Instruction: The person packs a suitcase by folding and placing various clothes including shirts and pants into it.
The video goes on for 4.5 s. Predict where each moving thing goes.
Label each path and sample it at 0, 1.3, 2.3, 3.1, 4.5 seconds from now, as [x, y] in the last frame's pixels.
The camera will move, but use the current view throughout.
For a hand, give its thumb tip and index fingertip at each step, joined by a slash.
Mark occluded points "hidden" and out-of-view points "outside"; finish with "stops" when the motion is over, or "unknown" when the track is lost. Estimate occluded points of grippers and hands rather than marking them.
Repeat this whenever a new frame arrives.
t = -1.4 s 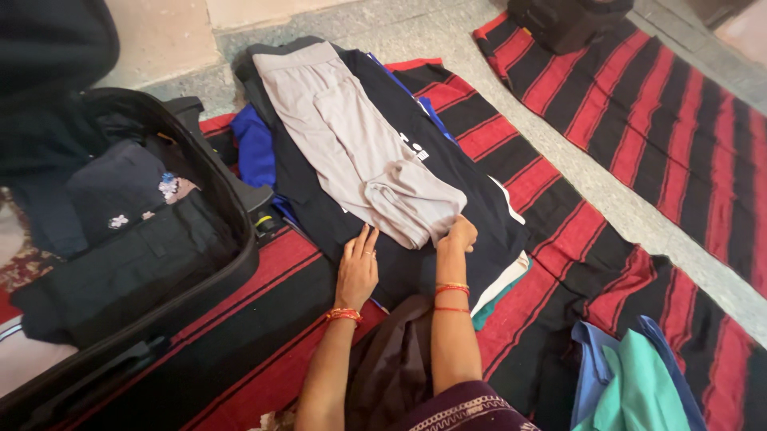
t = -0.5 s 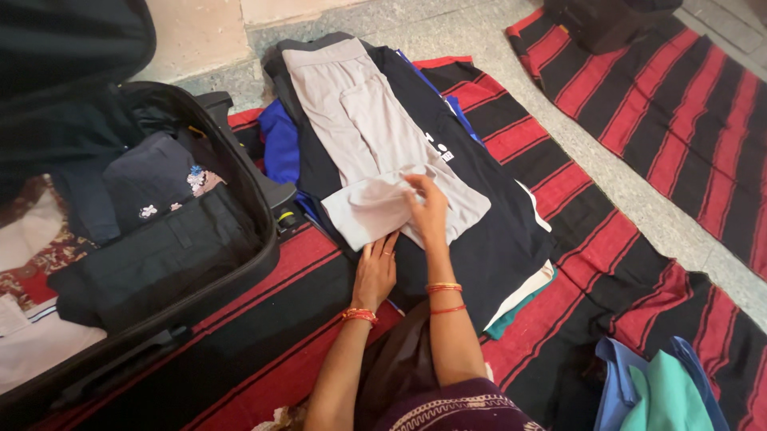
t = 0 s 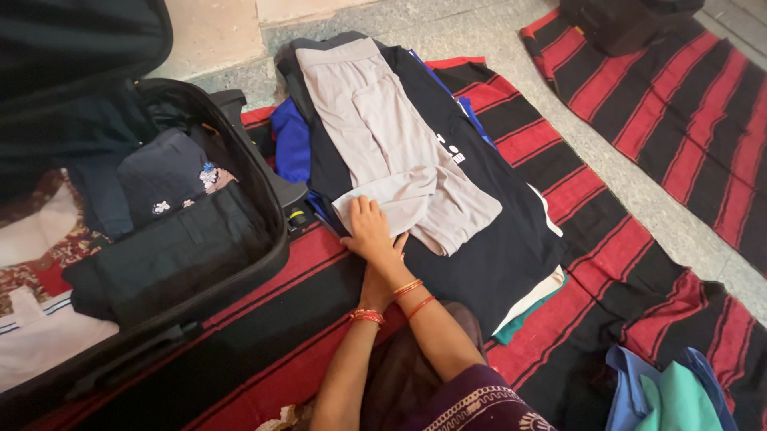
light grey pants: [387, 146] [391, 148] [400, 152] [414, 155] [360, 179]
left hand: [406, 257]/[405, 230] [404, 256]/[405, 231] [420, 266]/[424, 242] [442, 258]/[437, 250] [381, 311]/[372, 283]
right hand: [344, 242]/[354, 208] [387, 113]/[388, 112] [481, 216]/[503, 212] [503, 210]/[517, 200] outside/[230, 430]

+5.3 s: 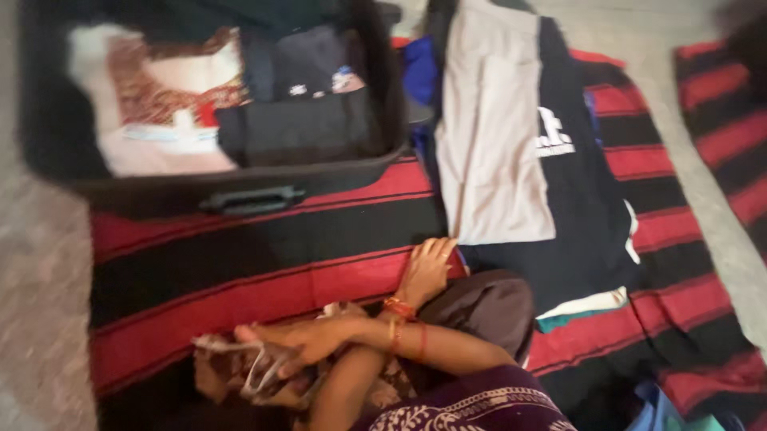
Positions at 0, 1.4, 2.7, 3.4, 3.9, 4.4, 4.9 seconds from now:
light grey pants: [491, 129] [491, 129] [491, 129] [491, 129] [502, 135] [504, 136] [508, 136]
brown floral cloth with lace trim: [288, 365] [292, 350] [245, 360] [319, 328] stops
left hand: [450, 266]/[454, 239] [452, 271]/[457, 244] [456, 275]/[460, 248] [448, 278]/[449, 260] [474, 253]/[463, 239] [468, 255]/[461, 246] [469, 255]/[461, 247]
right hand: [285, 377]/[246, 330] [264, 313]/[252, 305] [179, 376]/[164, 371] [428, 193]/[427, 181] [536, 189]/[547, 181] [552, 209]/[561, 209] [571, 211]/[561, 222]

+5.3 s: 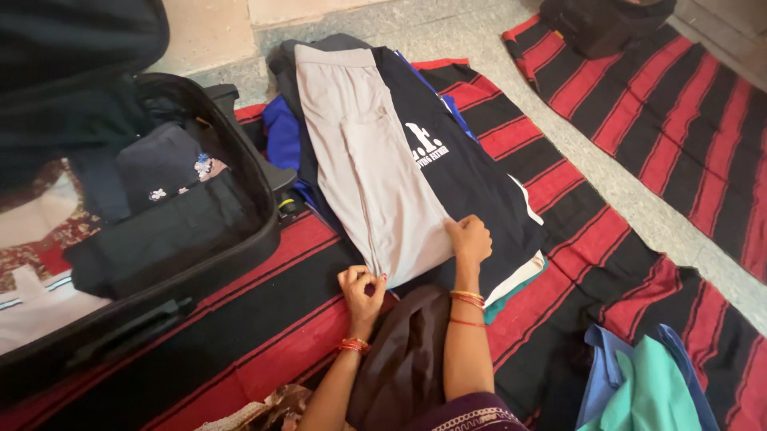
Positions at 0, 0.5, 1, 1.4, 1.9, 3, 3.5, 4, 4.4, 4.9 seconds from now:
light grey pants: [366, 162] [372, 169] [370, 169] [370, 169] [370, 169] [370, 169] [370, 169] [373, 173] [376, 172] [387, 180]
left hand: [384, 278]/[376, 286] [377, 278]/[370, 277] [326, 260]/[324, 258] [343, 264]/[337, 260] [345, 267]/[336, 263] [336, 266]/[318, 260] [340, 264]/[329, 258] [387, 276]/[371, 270] [388, 272]/[378, 274] [384, 273]/[358, 260]
right hand: [448, 222]/[461, 226] [413, 194]/[415, 194] [345, 219]/[347, 242] [351, 222]/[355, 248] [347, 223]/[352, 250] [339, 231]/[343, 254] [341, 222]/[344, 240] [433, 221]/[449, 212] [431, 224]/[446, 215] [465, 223]/[485, 211]

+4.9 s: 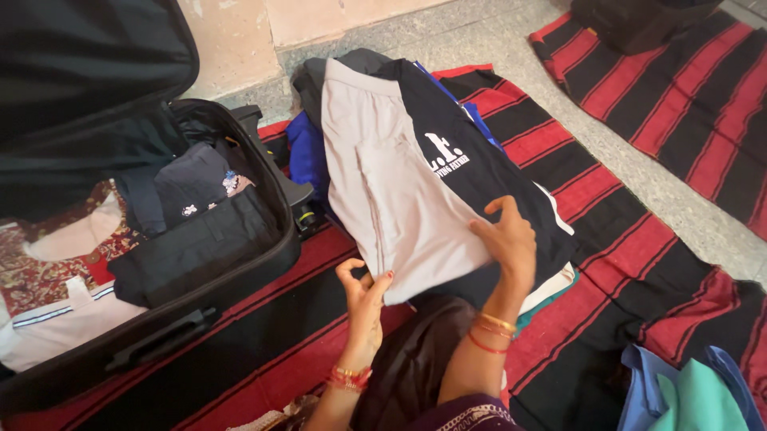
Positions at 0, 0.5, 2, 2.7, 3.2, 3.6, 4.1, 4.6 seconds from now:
left hand: [390, 277]/[366, 264] [380, 266]/[387, 260] [364, 266]/[357, 265] [360, 266]/[353, 266] [360, 271]/[353, 257] [362, 270]/[352, 256] [373, 274]/[359, 246] [355, 269]/[342, 253]
right hand: [472, 226]/[493, 214] [460, 217]/[470, 212] [443, 229]/[456, 222] [413, 204]/[418, 192] [353, 225]/[351, 191] [364, 207]/[366, 185] [409, 206]/[434, 180] [435, 211]/[450, 198]

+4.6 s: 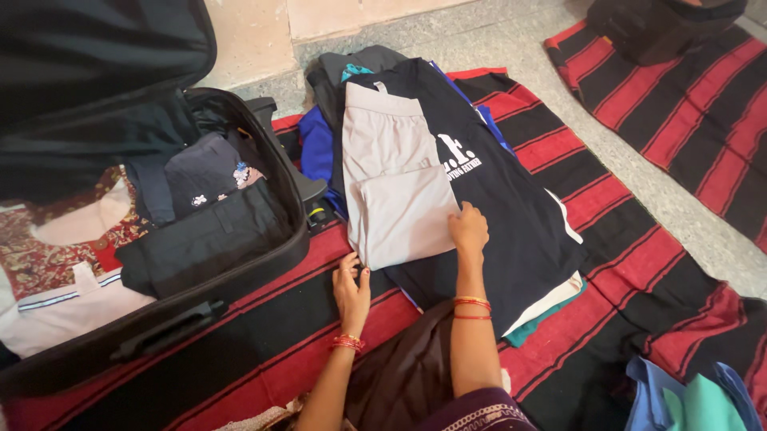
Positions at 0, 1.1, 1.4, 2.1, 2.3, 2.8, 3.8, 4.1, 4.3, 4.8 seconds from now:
light grey pants: [395, 180] [395, 181] [396, 192] [393, 201] [393, 201] [394, 206] [402, 207] [403, 195] [399, 196] [396, 193]
left hand: [367, 270]/[355, 254] [370, 255]/[363, 252] [357, 263]/[351, 260] [381, 290]/[376, 283] [397, 281]/[399, 279] [395, 277]/[384, 271] [399, 207]/[399, 207] [387, 162]/[387, 163] [379, 178]/[372, 172] [383, 192]/[369, 164]
right hand: [449, 215]/[464, 202] [438, 214]/[458, 207] [439, 234]/[458, 222] [436, 212]/[440, 206] [415, 219]/[412, 209] [407, 236]/[402, 222] [460, 193]/[450, 192] [469, 185]/[455, 186] [458, 185]/[451, 185] [429, 204]/[444, 168]

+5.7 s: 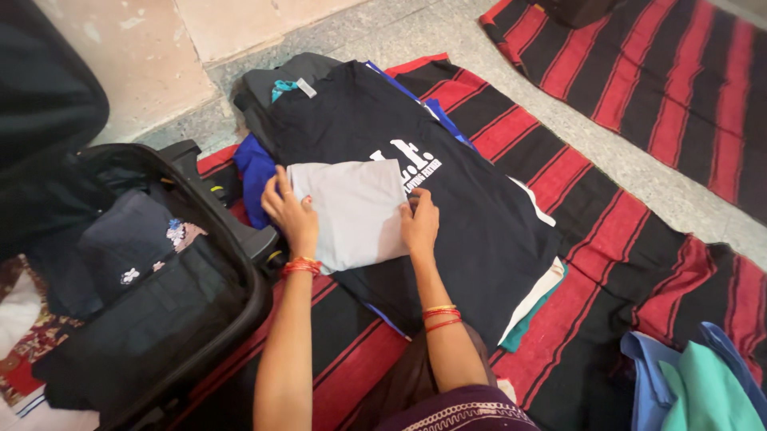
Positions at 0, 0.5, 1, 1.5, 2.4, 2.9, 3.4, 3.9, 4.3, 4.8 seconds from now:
left hand: [311, 197]/[280, 169] [353, 204]/[340, 176] [353, 197]/[336, 170] [381, 190]/[383, 166] [298, 209]/[283, 187] [306, 278]/[289, 267] [303, 279]/[295, 275] [293, 293]/[287, 285] [319, 280]/[306, 257] [329, 279]/[313, 250]
right hand: [404, 206]/[414, 191] [371, 217]/[387, 188] [381, 214]/[397, 186] [377, 218]/[378, 185] [360, 225]/[379, 190] [365, 225]/[376, 191] [393, 232]/[409, 212] [403, 227]/[416, 224] [390, 213]/[408, 198] [379, 229]/[376, 214]

